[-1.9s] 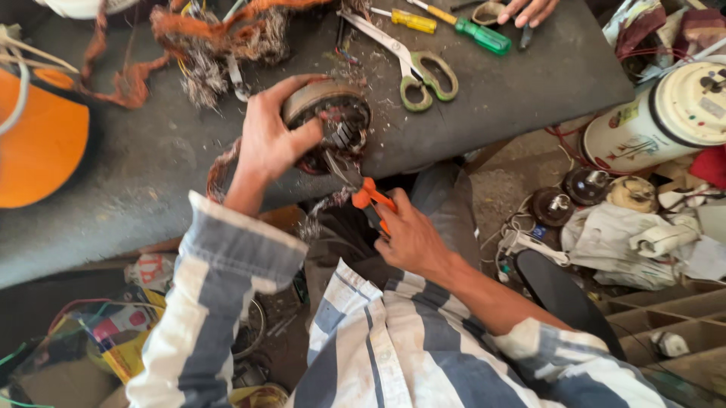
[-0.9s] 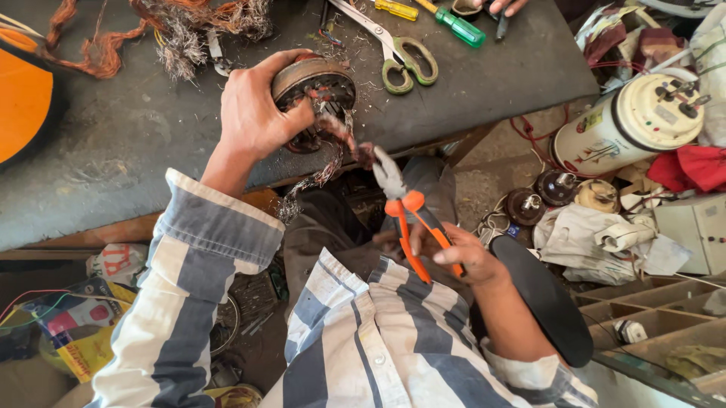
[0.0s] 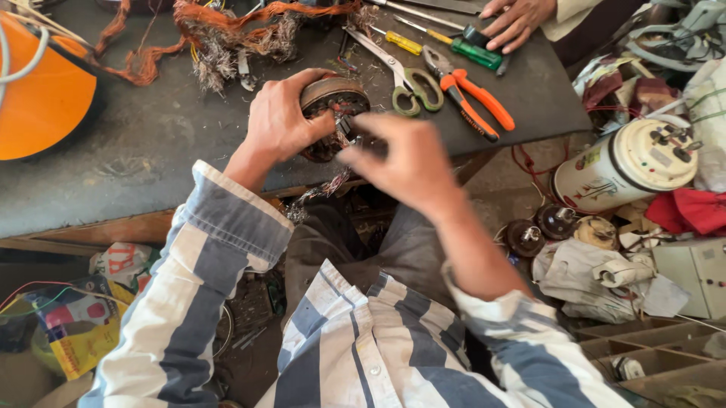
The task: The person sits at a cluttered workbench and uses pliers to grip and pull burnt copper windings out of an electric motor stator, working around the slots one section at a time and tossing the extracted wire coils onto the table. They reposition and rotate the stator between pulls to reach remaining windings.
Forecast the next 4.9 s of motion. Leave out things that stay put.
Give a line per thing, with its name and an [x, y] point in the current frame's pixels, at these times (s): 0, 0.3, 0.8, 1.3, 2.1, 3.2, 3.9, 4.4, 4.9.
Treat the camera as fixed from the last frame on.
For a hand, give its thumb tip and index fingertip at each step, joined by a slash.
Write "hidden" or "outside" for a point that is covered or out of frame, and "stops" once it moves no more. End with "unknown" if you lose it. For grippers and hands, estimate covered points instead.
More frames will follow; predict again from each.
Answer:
round motor stator: [334, 116] [334, 116] [341, 113] [349, 112] [347, 107] [355, 108] stops
burnt copper wire bundle: [349, 136] [368, 139] [371, 153] [377, 161] [374, 164] [414, 180] [393, 160] [410, 195] [470, 191]
left hand: [331, 116]/[330, 74] [330, 117]/[327, 76] [342, 114]/[337, 73] [350, 116]/[348, 76] [353, 110]/[347, 72] [359, 112]/[354, 69] [370, 104]/[358, 67] stops
right hand: [347, 153]/[360, 120] [375, 137]/[369, 128] [370, 173]/[375, 151] [419, 173]/[404, 177] [402, 184]/[387, 195] [466, 211]/[455, 229] [412, 163]/[427, 132] [435, 149]/[437, 138] [607, 203]/[602, 196]

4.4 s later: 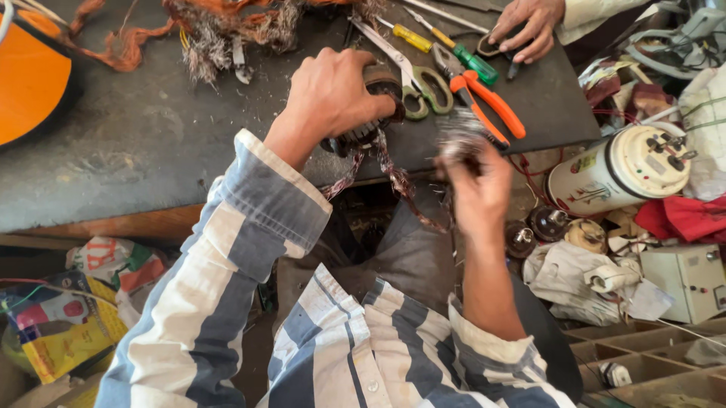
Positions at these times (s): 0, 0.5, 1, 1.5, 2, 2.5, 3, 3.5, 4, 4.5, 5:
burnt copper wire bundle: [417, 204] [473, 197] [460, 215] [463, 212] [462, 229] [469, 234] [427, 208] [393, 152] [410, 171] [409, 164] [398, 149]
right hand: [446, 158]/[449, 146] [611, 217]/[607, 210] [531, 265]/[545, 274] [381, 180]/[393, 155] [396, 153]/[410, 136] [387, 164]/[392, 147] [392, 145]/[383, 158] [387, 154]/[394, 144] [389, 180]/[400, 147] [399, 159]/[402, 158] [383, 158]/[398, 145]

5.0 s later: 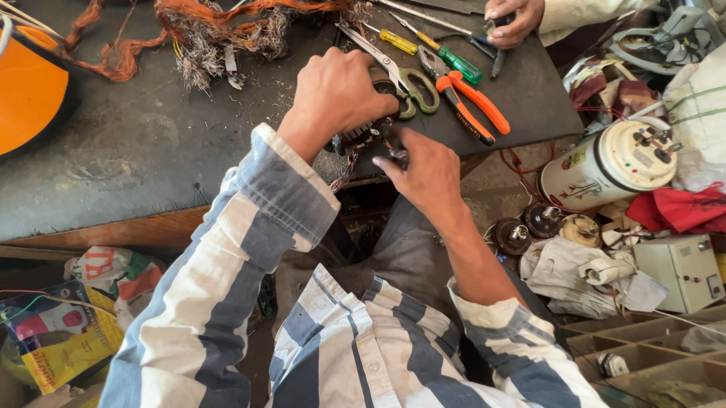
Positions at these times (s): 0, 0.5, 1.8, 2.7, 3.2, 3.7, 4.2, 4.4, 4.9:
round motor stator: [368, 116] [366, 123] [367, 128] [366, 131] [369, 134] [368, 129] [357, 128] [352, 130] [336, 131]
burnt copper wire bundle: [395, 150] [396, 137] [462, 164] [391, 142] [387, 153] [410, 182] [531, 116] [493, 64] [448, 34]
left hand: [391, 102]/[367, 77] [388, 97]/[361, 83] [387, 97]/[363, 88] [388, 99]/[365, 90] [392, 107]/[369, 95] [400, 110]/[369, 94] [383, 114]/[351, 88] [366, 103]/[337, 72] [315, 92]/[324, 68]
right hand: [380, 158]/[395, 145] [382, 133]/[388, 128] [377, 150]/[385, 142] [380, 143]/[385, 135] [381, 157]/[384, 148] [414, 184]/[411, 175] [422, 147]/[423, 139] [417, 105]/[414, 110] [395, 76]/[387, 82]

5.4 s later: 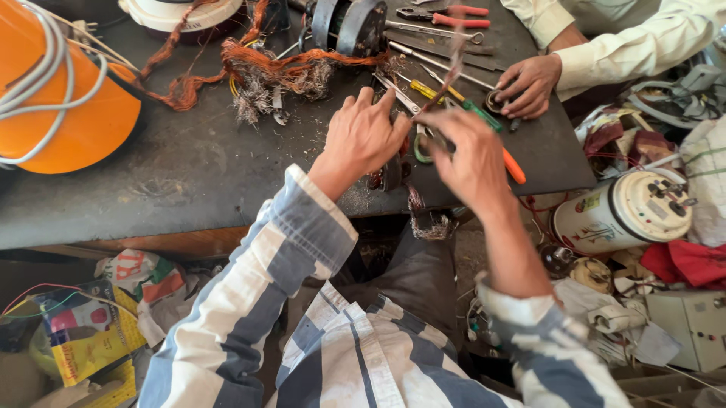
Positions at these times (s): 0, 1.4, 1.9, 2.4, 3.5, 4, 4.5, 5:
round motor stator: [383, 153] [375, 154] [347, 155] [350, 162] [343, 162] [345, 164] stops
orange-handled pliers: [508, 162] [508, 162] [508, 162] [468, 140] [429, 291] [404, 293] [394, 296] [369, 214]
burnt copper wire bundle: [447, 79] [378, 55] [172, 90] [157, 117] [163, 123] [177, 105] [183, 99] [176, 94]
left hand: [402, 116]/[388, 92] [406, 118]/[395, 119] [338, 119]/[337, 103] [327, 133]/[322, 102] [315, 132]/[309, 99] [322, 131]/[315, 97] [328, 132]/[322, 95] [334, 129]/[328, 90]
right hand: [422, 141]/[425, 118] [380, 186]/[409, 131] [373, 154]/[348, 106] [450, 105]/[458, 85] [436, 268]/[449, 261] [418, 319]/[426, 285] [419, 330]/[389, 303] [400, 249]/[349, 225]

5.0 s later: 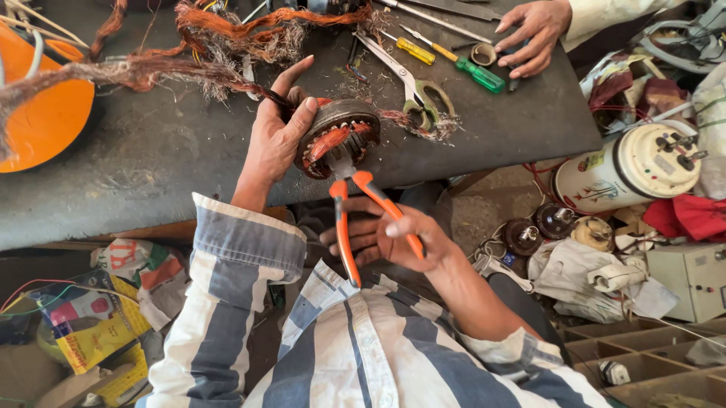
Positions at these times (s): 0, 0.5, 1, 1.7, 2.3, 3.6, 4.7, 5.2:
round motor stator: [338, 138] [338, 136] [349, 139] [335, 121] [329, 131] [333, 134] [328, 118] [329, 127]
orange-handled pliers: [356, 198] [355, 193] [365, 199] [364, 182] [370, 204] [359, 193] [358, 186] [373, 202]
burnt copper wire bundle: [136, 73] [133, 70] [155, 40] [195, 16] [304, 29] [298, 23] [204, 19] [224, 25]
left hand: [318, 101]/[308, 57] [317, 100]/[309, 57] [337, 101]/[300, 42] [304, 68]/[310, 71] [282, 91]/[312, 86] [290, 97]/[314, 92] [283, 64]/[310, 69] [284, 84]/[304, 89]
right hand: [394, 229]/[341, 205] [380, 221]/[355, 203] [381, 231]/[360, 207] [387, 209]/[366, 194] [409, 238]/[357, 219] [391, 215]/[350, 202] [378, 237]/[366, 193] [415, 236]/[363, 221]

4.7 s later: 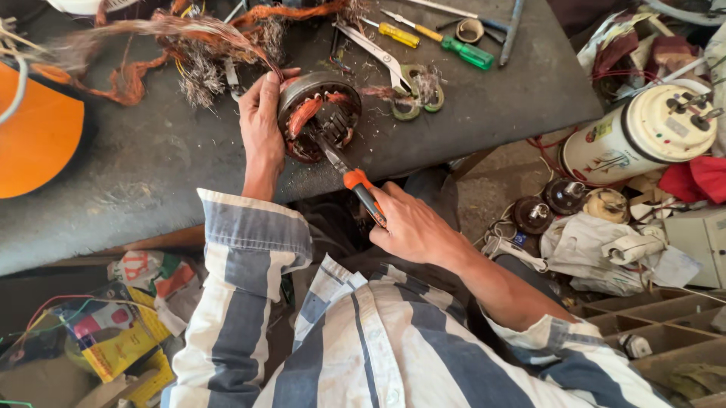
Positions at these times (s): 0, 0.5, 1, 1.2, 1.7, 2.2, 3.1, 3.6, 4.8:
round motor stator: [320, 116] [322, 125] [324, 126] [326, 128] [318, 125] [326, 130] [324, 132] [337, 137] [320, 133]
orange-handled pliers: [356, 181] [371, 197] [365, 188] [361, 198] [357, 205] [385, 213] [357, 184] [359, 193] [346, 191]
burnt copper wire bundle: [187, 29] [208, 32] [224, 27] [208, 31] [199, 33] [207, 33] [183, 24] [172, 40] [156, 55]
left hand: [270, 66]/[298, 68] [274, 86]/[294, 89] [276, 85]/[292, 100] [277, 85]/[290, 105] [266, 86]/[287, 102] [275, 94]/[290, 83] [274, 92]/[280, 82] [300, 102]/[316, 103] [299, 134]/[260, 69]
right hand: [379, 231]/[365, 188] [414, 227]/[363, 216] [404, 216]/[370, 211] [381, 246]/[362, 228] [372, 252]/[362, 228] [438, 250]/[381, 236] [392, 207]/[363, 198] [373, 241]/[362, 222] [356, 237]/[344, 222]

